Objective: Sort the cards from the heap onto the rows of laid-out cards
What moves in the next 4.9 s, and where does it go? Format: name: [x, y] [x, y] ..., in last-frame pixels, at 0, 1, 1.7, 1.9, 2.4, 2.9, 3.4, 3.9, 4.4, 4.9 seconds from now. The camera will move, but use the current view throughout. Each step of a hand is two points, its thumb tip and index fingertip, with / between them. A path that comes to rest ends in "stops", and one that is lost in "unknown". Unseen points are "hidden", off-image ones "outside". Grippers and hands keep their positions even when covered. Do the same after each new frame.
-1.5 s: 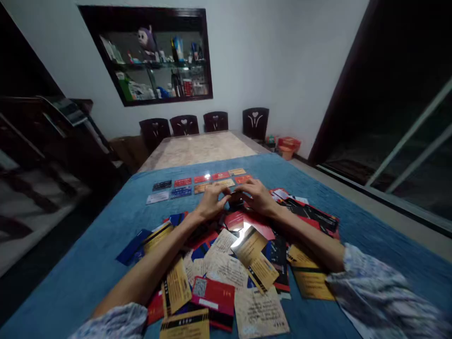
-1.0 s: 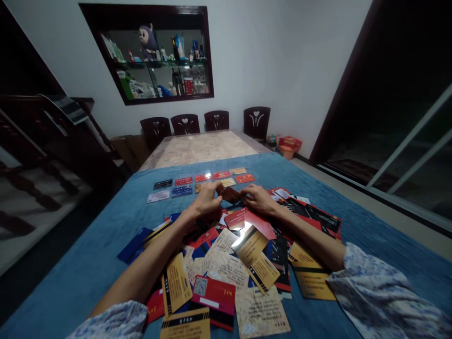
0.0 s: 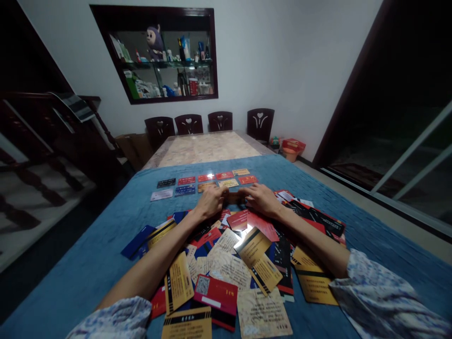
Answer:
gold card: [234, 197] [227, 191] [213, 183] [208, 183] [203, 185] [204, 186] [205, 185] [206, 185] stops
left hand: [220, 200]/[228, 195] [221, 202]/[225, 190] [206, 192]/[209, 182] [203, 191]/[206, 184] [199, 193]/[200, 189] [198, 194]/[200, 192] [197, 194]/[201, 192] [198, 194]/[200, 191] [199, 191]/[203, 187] [209, 190]/[215, 183]
right hand: [247, 199]/[238, 193] [241, 196]/[233, 186] [224, 189]/[219, 179] [219, 188]/[216, 181] [215, 189]/[213, 185] [216, 190]/[214, 187] [214, 188]/[212, 186] [215, 188]/[214, 186] [232, 184]/[229, 179] [256, 183]/[254, 185]

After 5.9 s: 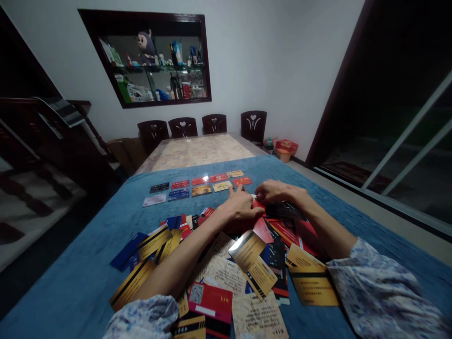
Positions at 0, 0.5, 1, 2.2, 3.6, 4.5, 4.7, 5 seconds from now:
red card with light lettering: [258, 205] [259, 206] [259, 203] [242, 189] stops
left hand: [264, 210]/[250, 214] [271, 214]/[254, 212] [262, 206]/[255, 209] [233, 190]/[236, 193] [229, 197]/[233, 188] [231, 202]/[232, 190] [230, 201]/[232, 190] [230, 199]/[232, 187]

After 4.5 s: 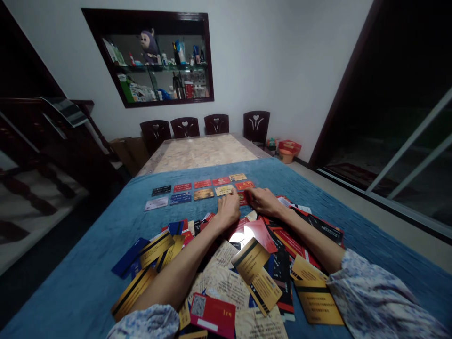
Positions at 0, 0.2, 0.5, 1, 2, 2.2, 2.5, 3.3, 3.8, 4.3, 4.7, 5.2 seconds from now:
red card with light lettering: [243, 199] [243, 198] [243, 196] [238, 187] [220, 176] [220, 177] stops
left hand: [233, 207]/[235, 195] [233, 206]/[235, 194] [233, 204]/[235, 191] [229, 193]/[231, 187] [216, 184]/[216, 180] [217, 185]/[216, 182] [216, 187]/[215, 185] [213, 187]/[216, 186] [214, 184]/[218, 180] [224, 185]/[230, 182] [243, 191]/[251, 189] [269, 206]/[275, 204]
right hand: [252, 202]/[244, 191] [251, 201]/[243, 189] [251, 201]/[244, 187] [247, 194]/[242, 182] [230, 180]/[228, 177] [230, 181]/[227, 178] [230, 183]/[226, 180] [232, 183]/[226, 181] [232, 180]/[226, 177] [251, 179]/[248, 181] [274, 187]/[271, 190] [294, 204]/[286, 205]

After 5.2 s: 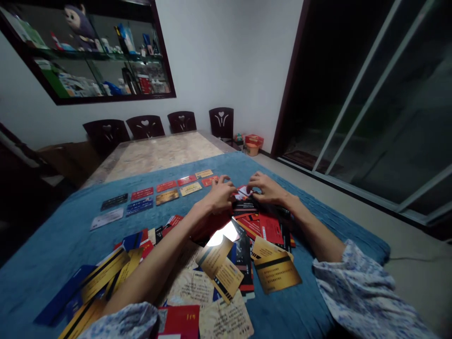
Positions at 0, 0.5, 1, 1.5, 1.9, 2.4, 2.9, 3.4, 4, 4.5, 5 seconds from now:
black card with white lettering: [244, 206] [244, 206] [244, 206] [241, 199] [240, 193] [238, 191] [238, 188] [239, 190] [237, 193] [229, 196] [216, 200]
left hand: [232, 200]/[238, 197] [236, 213]/[237, 210] [234, 210]/[235, 209] unknown
right hand: [254, 193]/[248, 196] [252, 205]/[246, 204] [247, 207]/[243, 203] [247, 199]/[242, 201] [249, 195]/[240, 190] [249, 195]/[239, 185] [247, 195]/[239, 180] [246, 196]/[239, 181] [244, 198]/[239, 186] [237, 200]/[232, 189] [225, 208]/[220, 194]

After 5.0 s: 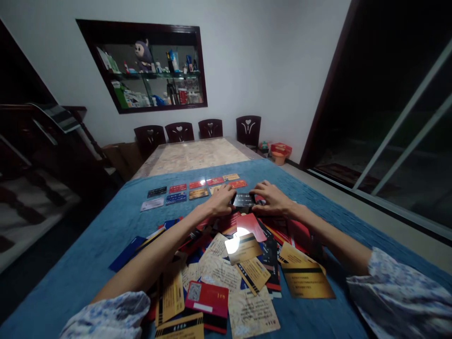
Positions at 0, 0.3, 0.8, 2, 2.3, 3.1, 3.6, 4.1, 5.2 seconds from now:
black card with white lettering: [243, 201] [228, 202] [204, 203] [166, 198] [159, 194] [154, 192] [155, 193] [155, 193] [159, 190]
left hand: [233, 208]/[236, 199] [219, 210]/[224, 201] [196, 213]/[204, 200] [163, 208]/[169, 197] [156, 204]/[162, 195] [149, 200]/[155, 196] [149, 201]/[156, 196] [150, 200]/[154, 198] [159, 194]/[164, 188]
right hand: [252, 208]/[247, 196] [239, 210]/[235, 199] [216, 212]/[213, 200] [182, 205]/[181, 197] [174, 201]/[175, 194] [166, 197]/[166, 192] [166, 198]/[168, 193] [165, 198]/[167, 193] [212, 184]/[211, 186]

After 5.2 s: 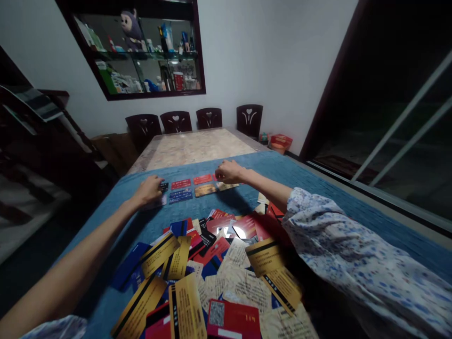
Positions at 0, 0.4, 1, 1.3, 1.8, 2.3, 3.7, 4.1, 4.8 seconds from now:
red card: hidden hidden hidden [280, 208] [284, 209] [284, 208] [282, 194] stops
left hand: [159, 191]/[165, 184] [186, 190]/[192, 186] [239, 198]/[245, 194] [267, 204]/[270, 201] [285, 218]/[276, 214] [283, 211]/[277, 213] [268, 199]/[276, 190] [270, 198]/[276, 190] [272, 200]/[276, 190]
right hand: [220, 179]/[218, 181] [243, 181]/[240, 185] [273, 193]/[269, 194] [288, 199]/[284, 200] [291, 208]/[288, 208] [292, 210]/[288, 207] [294, 199]/[285, 190] [293, 202]/[284, 188] [291, 197]/[283, 182]

